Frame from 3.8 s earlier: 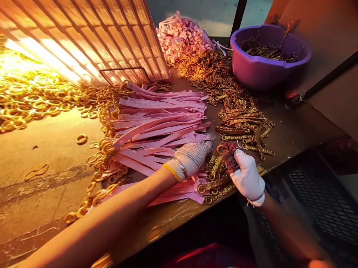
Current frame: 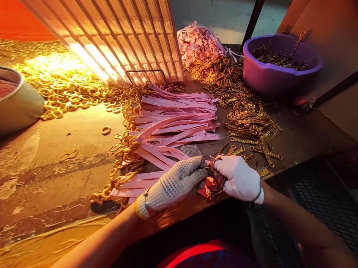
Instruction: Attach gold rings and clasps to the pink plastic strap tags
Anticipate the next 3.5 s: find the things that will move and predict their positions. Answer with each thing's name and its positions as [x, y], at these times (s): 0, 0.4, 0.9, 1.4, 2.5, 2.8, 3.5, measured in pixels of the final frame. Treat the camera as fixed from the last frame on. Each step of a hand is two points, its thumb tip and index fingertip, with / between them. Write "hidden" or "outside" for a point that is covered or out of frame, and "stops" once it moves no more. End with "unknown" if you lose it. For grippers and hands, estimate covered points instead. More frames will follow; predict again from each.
handful of gold rings: hidden hidden hidden hidden hidden [185, 167] [183, 176]
gold metal clasp with ring: hidden hidden hidden hidden [219, 163] [223, 155] hidden
pink plastic strap tag: [168, 154] [175, 148] [178, 146] [160, 154] [175, 152] [162, 149] [162, 149]
left hand: [209, 170]/[204, 179] [216, 144]/[217, 145] [214, 144]/[210, 152] [197, 164]/[197, 168] [207, 176]/[214, 175] [187, 145]/[200, 152] [197, 157]/[194, 162]
right hand: [211, 176]/[213, 176] [230, 157]/[225, 155] [230, 163]/[218, 154] [208, 170]/[206, 170] [222, 170]/[222, 168] [244, 144]/[238, 142] [209, 158]/[200, 147]

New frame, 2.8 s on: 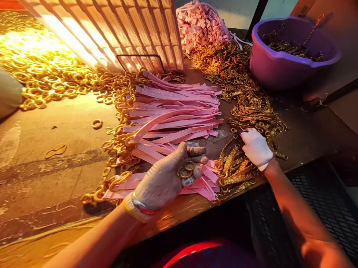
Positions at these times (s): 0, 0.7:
handful of gold rings: [186, 170] [185, 179]
left hand: [189, 145]/[203, 152] [200, 159]/[196, 163]
right hand: [248, 142]/[241, 140] [213, 158]/[203, 147]

